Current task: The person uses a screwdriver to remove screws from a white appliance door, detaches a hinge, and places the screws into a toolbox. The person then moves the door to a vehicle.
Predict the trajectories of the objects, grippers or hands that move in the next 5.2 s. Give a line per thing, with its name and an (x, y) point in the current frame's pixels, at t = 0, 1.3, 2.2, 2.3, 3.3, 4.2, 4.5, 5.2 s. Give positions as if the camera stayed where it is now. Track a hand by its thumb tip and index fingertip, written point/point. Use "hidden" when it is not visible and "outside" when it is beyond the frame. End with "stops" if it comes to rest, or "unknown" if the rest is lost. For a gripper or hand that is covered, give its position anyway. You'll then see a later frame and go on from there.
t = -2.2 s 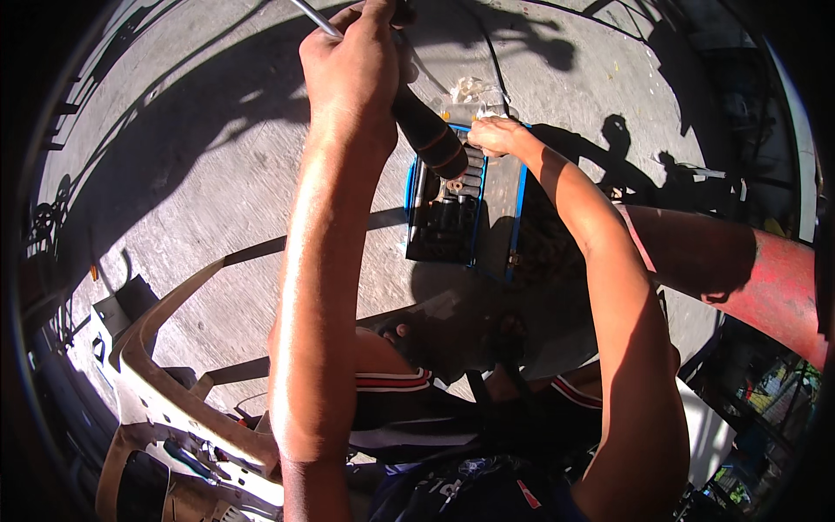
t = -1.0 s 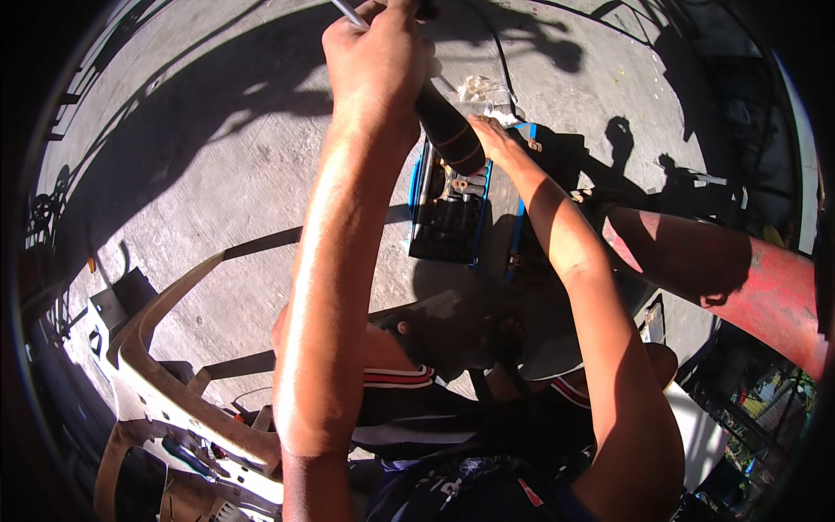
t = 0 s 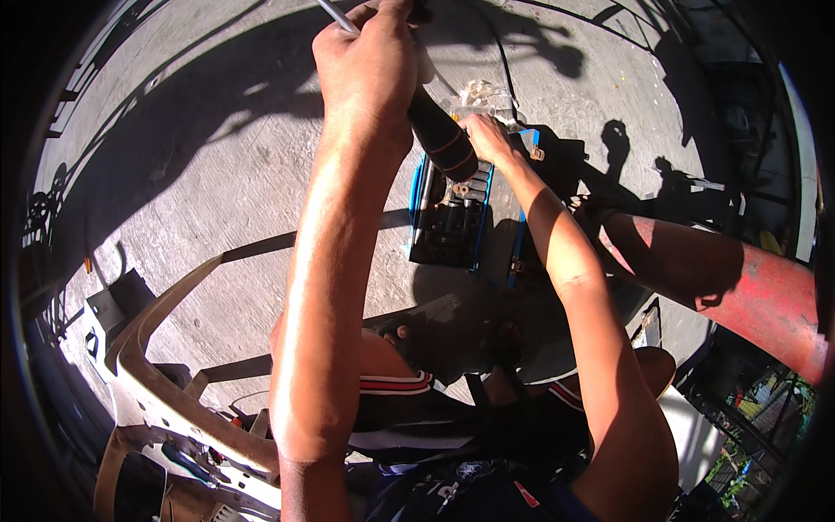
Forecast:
screwdriver with black and orange handle: (420, 107) (412, 103) (408, 107) (405, 108) (400, 109) (423, 102) (407, 105) (406, 105)
small ratchet wrench: (419, 13) (412, 9) (415, 13) (412, 14) (401, 17) (422, 11) (409, 12) (406, 12)
left hand: outside/(411, 14) outside/(406, 14) outside/(397, 24) outside/(401, 26) (372, 1)/(378, 12) outside/(407, 16) outside/(392, 15) outside/(391, 13)
right hand: (455, 136)/(456, 130) (481, 122)/(475, 128) (450, 134)/(464, 136) (448, 136)/(463, 139) (486, 154)/(487, 151) (477, 152)/(486, 147) (478, 147)/(485, 148) (475, 146)/(479, 142)

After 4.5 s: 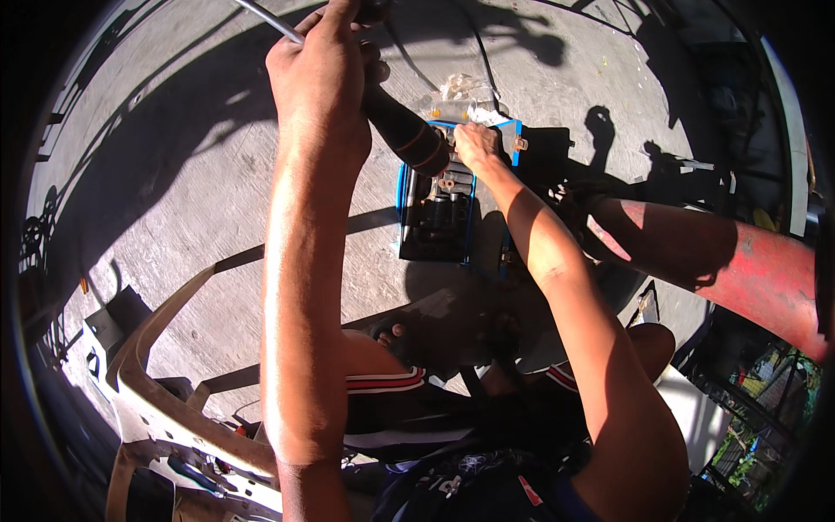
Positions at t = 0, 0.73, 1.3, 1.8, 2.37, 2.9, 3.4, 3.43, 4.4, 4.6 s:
screwdriver with black and orange handle: (377, 104) (376, 104) (390, 97) (410, 98) (413, 95) (387, 96) (400, 92) (405, 91) (735, 495) (725, 493)
small ratchet wrench: (372, 13) (369, 13) (384, 8) (403, 11) (409, 6) (384, 7) (403, 2) (409, 1) (739, 473) (744, 464)
left hand: (344, 3)/(356, 17) (345, 2)/(354, 15) outside/(370, 11) outside/(392, 8) outside/(385, 7) outside/(362, 6) (400, 13)/(385, 4) (407, 19)/(393, 1) (738, 480)/(737, 462) (722, 494)/(724, 478)
right hand: (459, 141)/(466, 141) (455, 140)/(460, 135) (455, 146)/(459, 136) (472, 149)/(468, 142) (473, 119)/(461, 130) (457, 159)/(463, 154) (463, 147)/(466, 143) (461, 148)/(463, 145) (720, 438)/(715, 432) (725, 458)/(718, 453)

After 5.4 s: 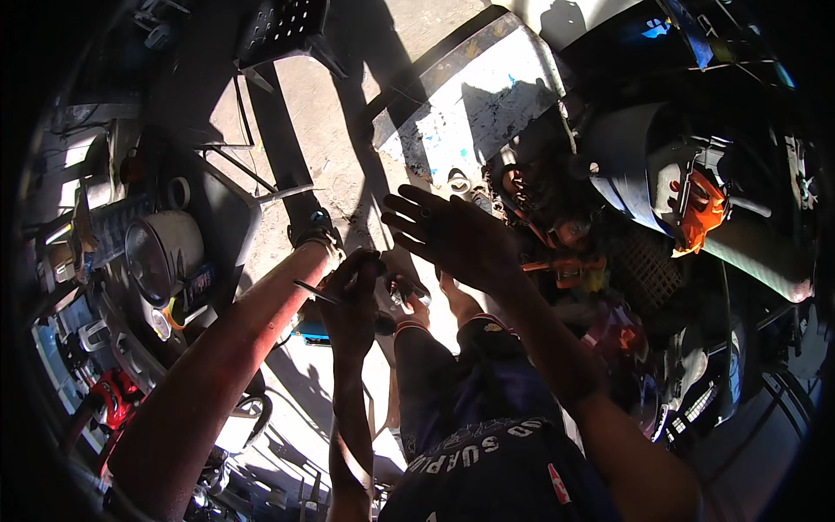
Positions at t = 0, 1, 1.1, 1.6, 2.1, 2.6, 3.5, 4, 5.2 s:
screwdriver with black and orange handle: (350, 308) outside outside outside hidden hidden hidden hidden hidden
small ratchet wrench: (373, 269) outside outside outside hidden hidden hidden hidden hidden
small metal socket: (432, 215) outside outside outside hidden hidden hidden hidden hidden
left hand: (372, 266)/(370, 255) outside outside outside unknown
right hand: (444, 207)/(394, 194) outside outside outside unknown

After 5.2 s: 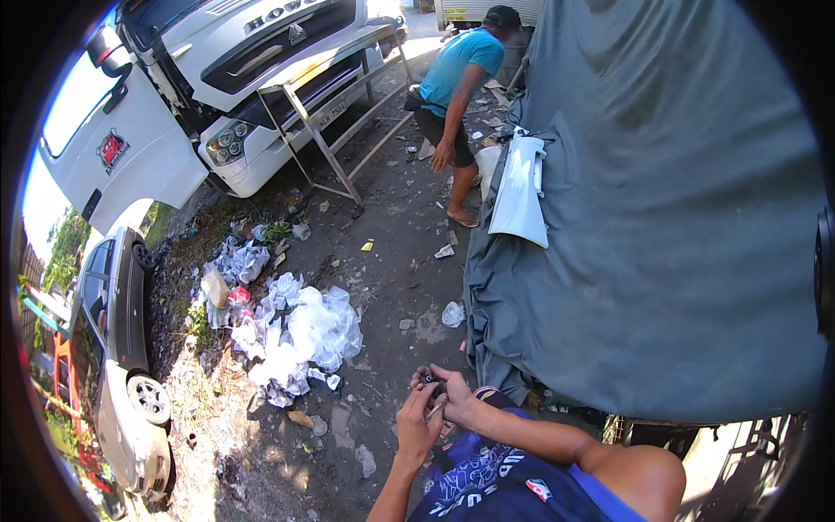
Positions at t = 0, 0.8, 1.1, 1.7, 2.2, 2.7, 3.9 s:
screwdriver with black and orange handle: (428, 414) (330, 357) (340, 359) (323, 315) (347, 329) (339, 311) (424, 166)
small ratchet wrench: (433, 382) (358, 202) (364, 195) (371, 181) (379, 177) (379, 172) (447, 175)
small metal socket: (428, 378) hidden hidden (362, 182) (372, 178) (370, 177) hidden
left hand: (443, 398)/(437, 385) (340, 347)/(337, 356) (347, 354)/(344, 365) (323, 297)/(325, 306) (352, 318)/(355, 328) (336, 296)/(340, 305) (433, 152)/(442, 170)
right hand: (432, 365)/(421, 372) (354, 193)/(354, 201) (359, 189)/(360, 195) (364, 180)/(370, 181) (373, 176)/(378, 178) (375, 169)/(378, 172) (451, 170)/(445, 176)

